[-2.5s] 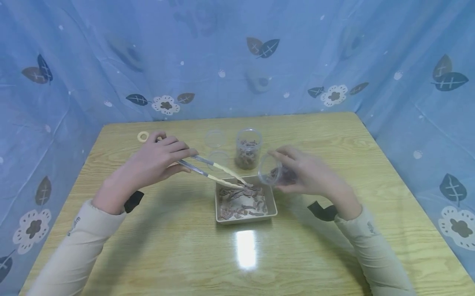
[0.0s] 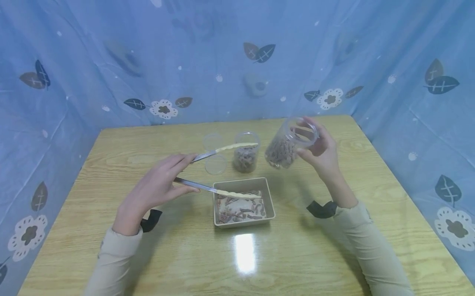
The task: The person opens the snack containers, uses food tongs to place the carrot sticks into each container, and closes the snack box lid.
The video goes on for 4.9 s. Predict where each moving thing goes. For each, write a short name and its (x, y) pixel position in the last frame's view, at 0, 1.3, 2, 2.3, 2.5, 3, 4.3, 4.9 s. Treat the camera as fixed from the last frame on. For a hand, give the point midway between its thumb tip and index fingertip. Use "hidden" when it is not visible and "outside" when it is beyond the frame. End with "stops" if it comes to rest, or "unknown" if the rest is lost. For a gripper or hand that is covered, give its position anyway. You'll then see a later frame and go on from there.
metal tongs with yellow tips: (203, 170) (231, 171) (237, 175) (239, 172) (240, 170) (237, 174) (223, 179) (223, 183)
left hand: (198, 175) (229, 167) (245, 161) (248, 162) (246, 161) (239, 171) (220, 180) (219, 185)
right hand: (302, 132) (300, 134) (299, 136) (295, 137) (296, 137) (299, 136) (297, 137) (293, 139)

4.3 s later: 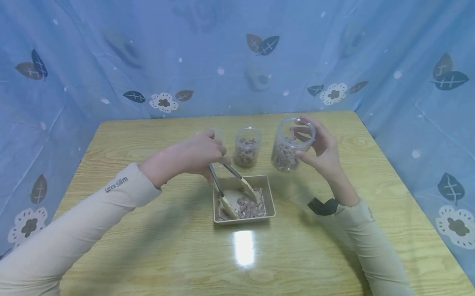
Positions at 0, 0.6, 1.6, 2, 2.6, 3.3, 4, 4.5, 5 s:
metal tongs with yellow tips: (224, 175) (224, 179) (204, 174) (194, 167) (206, 165) (201, 165) (201, 182) (208, 182) (211, 186)
clear plastic snack jar: (292, 144) (289, 146) (281, 166) (280, 173) (275, 185) (280, 174) (281, 167) (279, 170) (277, 173)
left hand: (221, 176) (220, 181) (199, 175) (187, 169) (199, 166) (195, 166) (196, 186) (205, 187) (206, 188)
right hand: (300, 133) (296, 135) (278, 166) (276, 175) (267, 187) (276, 176) (282, 168) (280, 172) (279, 174)

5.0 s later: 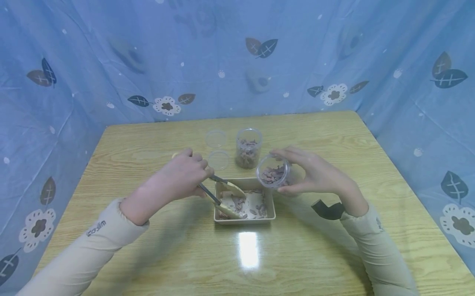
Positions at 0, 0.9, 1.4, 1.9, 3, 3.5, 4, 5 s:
metal tongs with yellow tips: (212, 186) (206, 184) (196, 177) (202, 162) (195, 167) (203, 174) (213, 167) (219, 177)
clear plastic snack jar: (276, 173) (277, 173) (276, 171) (273, 175) (287, 160) (287, 155) stops
left hand: (207, 188) (199, 188) (188, 181) (194, 166) (188, 169) (201, 175) (209, 168) (212, 177)
right hand: (278, 173) (279, 173) (278, 170) (275, 175) (293, 152) (295, 145) stops

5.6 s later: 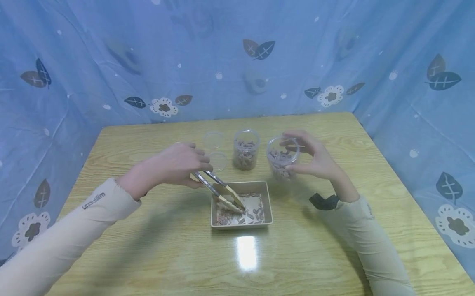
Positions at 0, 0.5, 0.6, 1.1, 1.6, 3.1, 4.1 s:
metal tongs with yellow tips: (209, 180) (207, 169) (206, 164) (214, 155) (215, 154) (161, 156) (141, 165)
clear plastic snack jar: (283, 157) (277, 161) (276, 161) (272, 168) (273, 167) (286, 143) (287, 135)
left hand: (206, 180) (199, 168) (198, 163) (205, 155) (208, 154) (156, 164) (137, 177)
right hand: (288, 152) (280, 163) (279, 164) (274, 170) (276, 170) (296, 131) (297, 122)

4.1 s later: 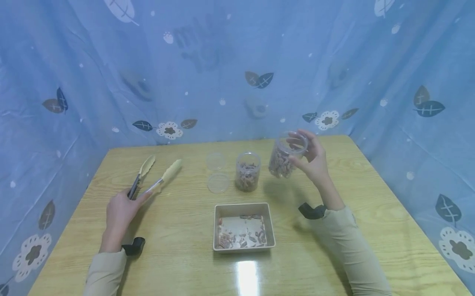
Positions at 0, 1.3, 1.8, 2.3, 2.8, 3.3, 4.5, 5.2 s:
metal tongs with yellow tips: (146, 183) (145, 184) (143, 192) stops
clear plastic snack jar: (286, 155) (289, 156) (289, 156) (288, 158) (283, 158) (279, 160) (277, 162) (275, 168)
left hand: (142, 196) (141, 189) (172, 169) (206, 161) (218, 158) (219, 160) (214, 157) (222, 156)
right hand: (296, 143) (297, 143) (299, 141) (297, 143) (289, 145) (283, 149) (279, 153) (275, 159)

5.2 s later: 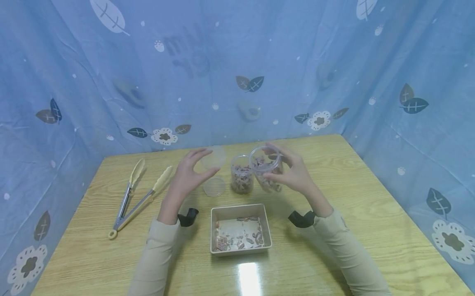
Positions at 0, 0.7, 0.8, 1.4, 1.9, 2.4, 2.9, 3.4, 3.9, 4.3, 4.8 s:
clear plastic snack jar: (267, 169) (263, 175) (262, 176) (259, 179) (259, 181) (259, 182) (258, 185) (257, 188) (256, 180) (257, 186) (258, 188)
clear round plastic lid: (214, 158) (243, 166) (247, 166) (252, 171) (254, 173) (253, 173) (252, 176) (252, 177) (249, 170) (251, 175) (251, 177)
left hand: (216, 159) (241, 170) (245, 172) (253, 176) (253, 179) (252, 177) (252, 181) (249, 181) (250, 171) (251, 176) (247, 179)
right hand: (267, 160) (261, 169) (261, 170) (258, 176) (259, 176) (259, 176) (258, 180) (258, 180) (257, 172) (258, 175) (258, 178)

